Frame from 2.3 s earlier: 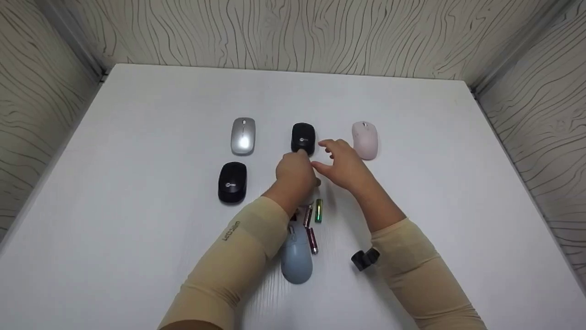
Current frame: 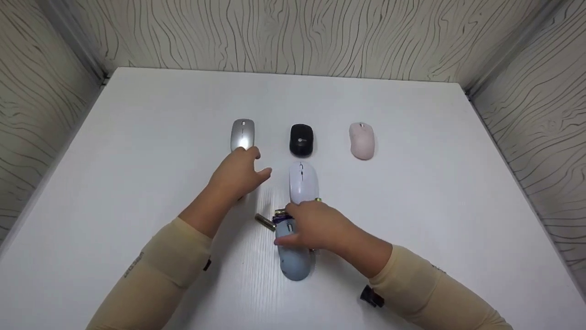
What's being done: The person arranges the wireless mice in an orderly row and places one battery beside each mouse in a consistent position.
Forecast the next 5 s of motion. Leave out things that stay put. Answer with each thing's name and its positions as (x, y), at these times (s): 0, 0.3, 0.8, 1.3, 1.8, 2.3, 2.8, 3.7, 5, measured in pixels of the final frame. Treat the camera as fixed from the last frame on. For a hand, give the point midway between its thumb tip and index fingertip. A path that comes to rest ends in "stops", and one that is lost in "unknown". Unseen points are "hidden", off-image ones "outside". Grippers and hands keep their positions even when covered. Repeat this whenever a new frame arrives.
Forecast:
light blue wireless mouse: (295, 251) (293, 252) (295, 250) (293, 235) (315, 201) (350, 184) (363, 186) (364, 186) hidden
left hand: (271, 172) (270, 174) (272, 175) (271, 175) (274, 174) (289, 169) (293, 169) stops
right hand: (290, 237) (286, 244) (289, 245) (296, 240) (318, 207) (354, 178) (369, 177) (368, 178) (339, 186)

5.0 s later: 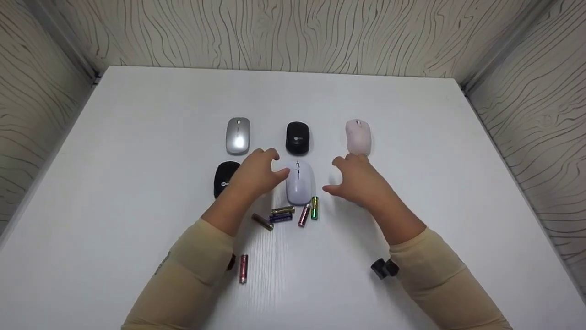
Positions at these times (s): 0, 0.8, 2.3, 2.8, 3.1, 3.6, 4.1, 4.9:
green and gold battery: (315, 208) (315, 208) (319, 204) (331, 179) (347, 153) (372, 130) (376, 134) (372, 137)
left hand: (290, 172) (296, 184) (294, 189) (297, 174) (311, 157) (338, 140) (340, 144) (339, 148)
right hand: (336, 185) (322, 216) (326, 213) (338, 190) (354, 164) (378, 141) (381, 146) (376, 147)

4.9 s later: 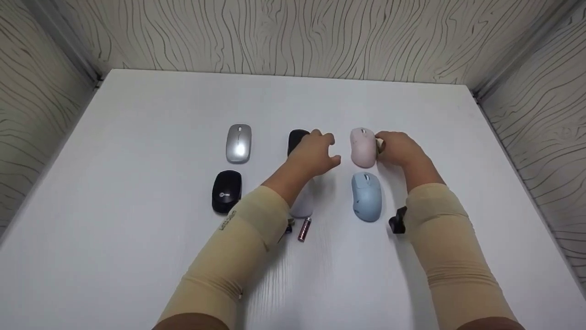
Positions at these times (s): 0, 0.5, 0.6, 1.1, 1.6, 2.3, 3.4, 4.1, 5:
red battery: (304, 229) (304, 229) (304, 229) (304, 229) (304, 229) (304, 229) (300, 236) (296, 238) (300, 236)
left hand: (343, 158) (333, 153) (330, 154) (317, 162) (309, 177) (304, 185) (305, 190) stops
right hand: (382, 156) (380, 149) (374, 149) (345, 166) (332, 192) (318, 231) (312, 246) (307, 245) (310, 242)

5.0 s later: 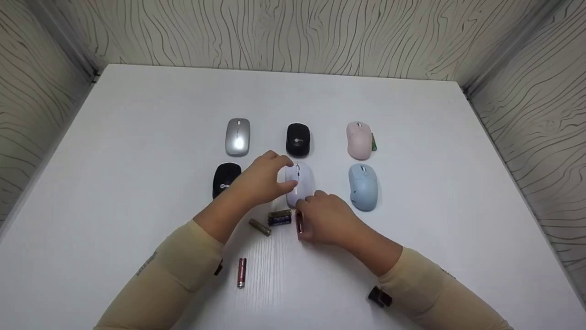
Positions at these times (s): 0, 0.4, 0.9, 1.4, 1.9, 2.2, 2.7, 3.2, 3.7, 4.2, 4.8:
red battery: (299, 225) (308, 194) (315, 150) (315, 136) stops
left hand: (302, 182) (299, 173) (300, 150) (300, 144) (300, 143) (299, 143) (299, 143) (293, 145) (286, 156) (285, 187) (262, 272)
right hand: (308, 231) (315, 205) (322, 161) (322, 147) (319, 148) (319, 147) (320, 144) (321, 149) (310, 168) (307, 179) (307, 182)

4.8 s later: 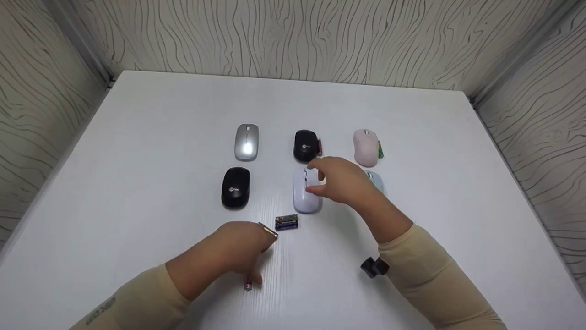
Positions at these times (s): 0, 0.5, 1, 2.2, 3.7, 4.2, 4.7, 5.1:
red battery: (248, 281) (251, 277) hidden (270, 189) (261, 141) stops
left hand: (268, 276) (255, 286) (263, 271) (277, 200) (267, 150) (267, 149) (271, 150) (272, 145)
right hand: (314, 188) (314, 189) (315, 189) (312, 183) (301, 157) stops

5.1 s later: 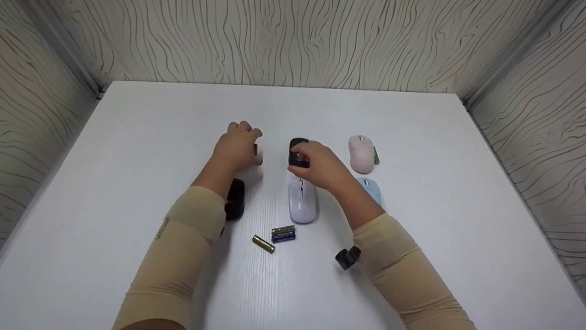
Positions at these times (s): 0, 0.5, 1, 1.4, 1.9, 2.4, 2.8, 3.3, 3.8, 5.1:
gold battery: (264, 244) (264, 244) (264, 244) (264, 244) (268, 245) (273, 247) hidden hidden hidden (248, 193)
left hand: (267, 155) (273, 166) (280, 197) (278, 229) (276, 255) (272, 260) (275, 257) (271, 263) (265, 256) (257, 202)
right hand: (298, 168) (307, 176) (307, 198) (308, 203) (308, 204) (307, 205) (306, 205) (306, 206) (306, 205) (285, 198)

